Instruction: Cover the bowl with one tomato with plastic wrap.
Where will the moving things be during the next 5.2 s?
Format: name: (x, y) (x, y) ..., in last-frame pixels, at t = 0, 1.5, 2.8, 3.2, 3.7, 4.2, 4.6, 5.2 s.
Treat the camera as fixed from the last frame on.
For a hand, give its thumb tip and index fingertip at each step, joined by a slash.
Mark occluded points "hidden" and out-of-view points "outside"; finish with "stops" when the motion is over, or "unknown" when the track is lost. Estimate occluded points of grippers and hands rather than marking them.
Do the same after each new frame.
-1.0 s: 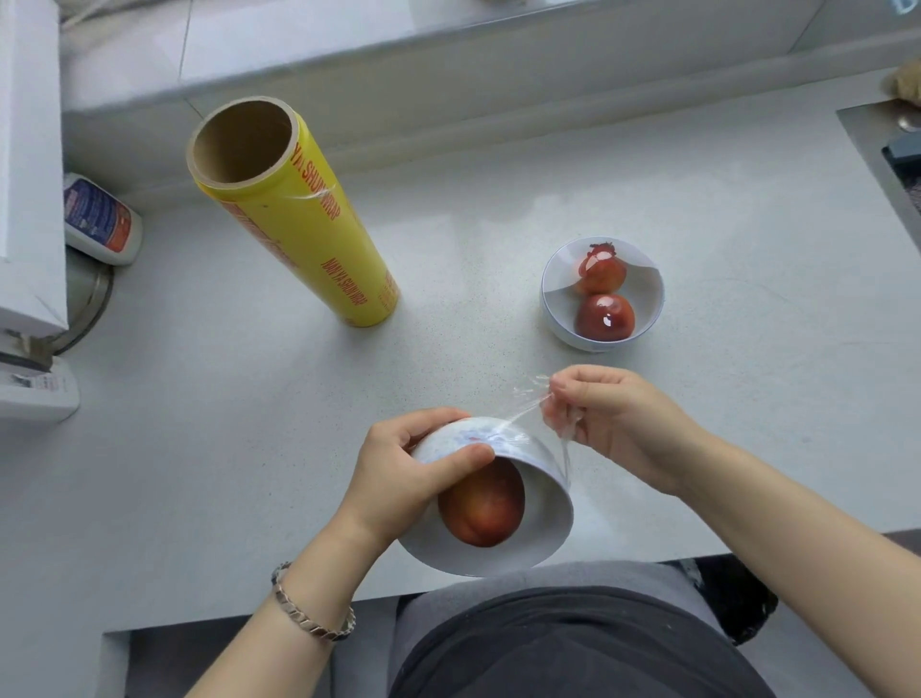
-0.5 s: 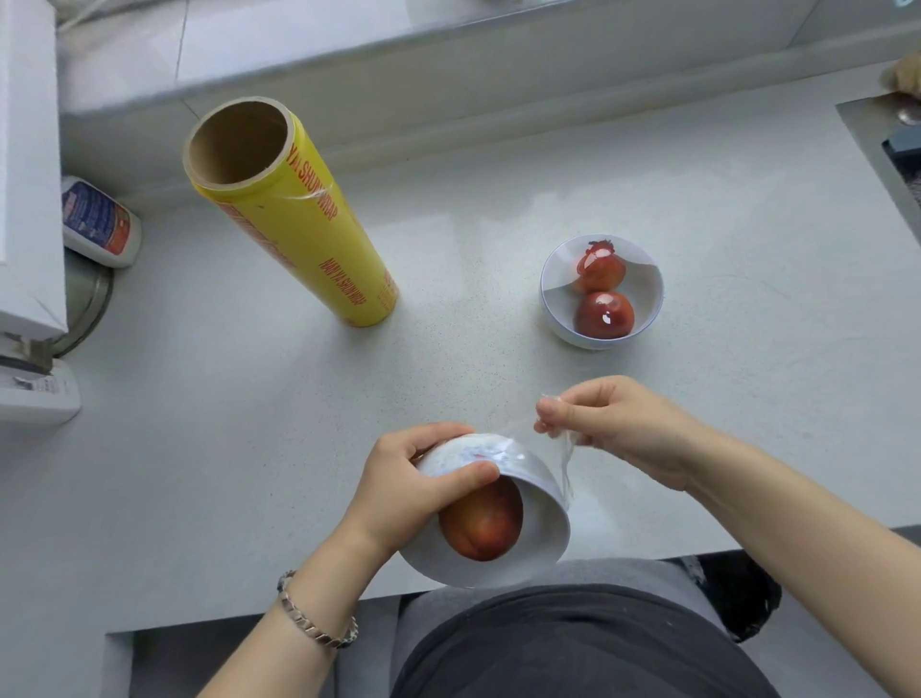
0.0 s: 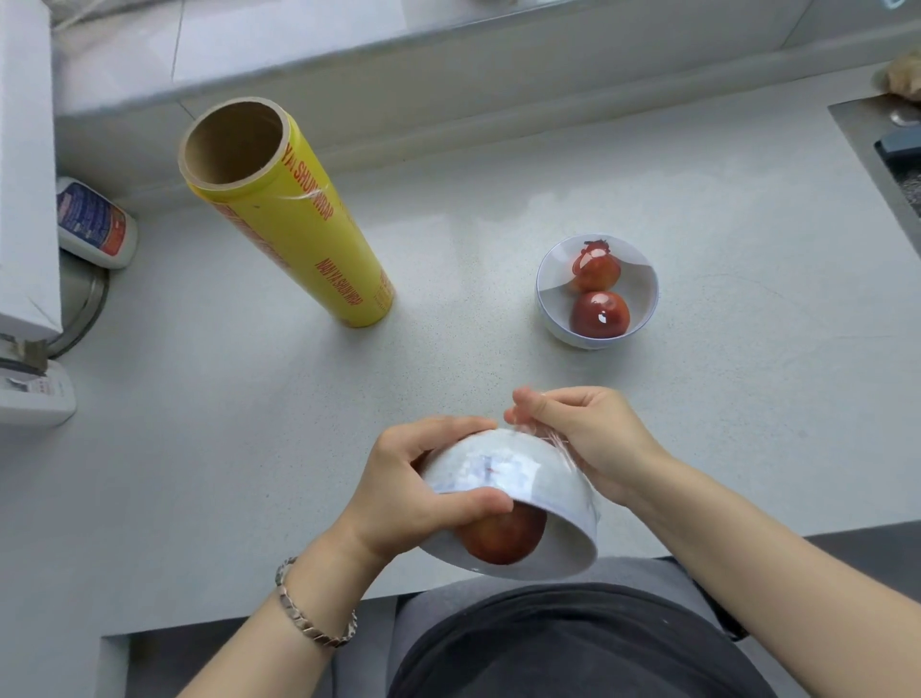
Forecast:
white bowl with one tomato: (508, 504) (515, 474) (505, 485) (512, 490) (496, 492) (492, 483) (487, 455) (489, 461)
clear plastic wrap sheet: (530, 458) (522, 425) (524, 439) (515, 448) (497, 452) (495, 445) (489, 428) (494, 424)
left hand: (517, 500)/(510, 426) (475, 406)/(491, 384) (525, 474)/(504, 412) (530, 489)/(499, 407) (513, 478)/(462, 379) (489, 460)/(445, 375) (445, 398)/(461, 385) (473, 434)/(471, 393)
right hand: (512, 396)/(507, 419) (538, 446)/(505, 402) (481, 393)/(531, 420) (475, 398)/(514, 415) (487, 480)/(460, 419) (507, 497)/(479, 422) (532, 422)/(515, 385) (486, 397)/(490, 397)

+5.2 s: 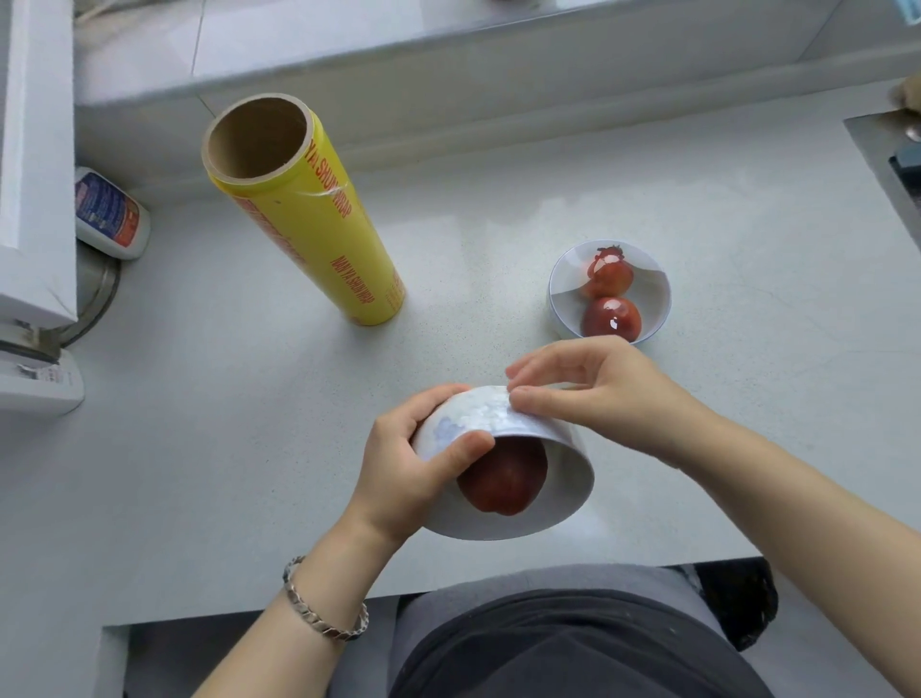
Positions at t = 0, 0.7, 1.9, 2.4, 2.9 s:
white bowl with one tomato: (504, 463) (507, 478) (494, 393) (481, 321) (481, 316)
clear plastic wrap sheet: (509, 426) (514, 437) (498, 389) (480, 315) (481, 310)
left hand: (490, 436)/(486, 394) (496, 459)/(488, 409) (414, 334)/(464, 351) (422, 354)/(429, 371) (425, 398)/(432, 403)
right hand: (503, 399)/(507, 399) (492, 381)/(509, 396) (558, 381)/(523, 381) (523, 337)/(505, 336) (517, 334)/(519, 336)

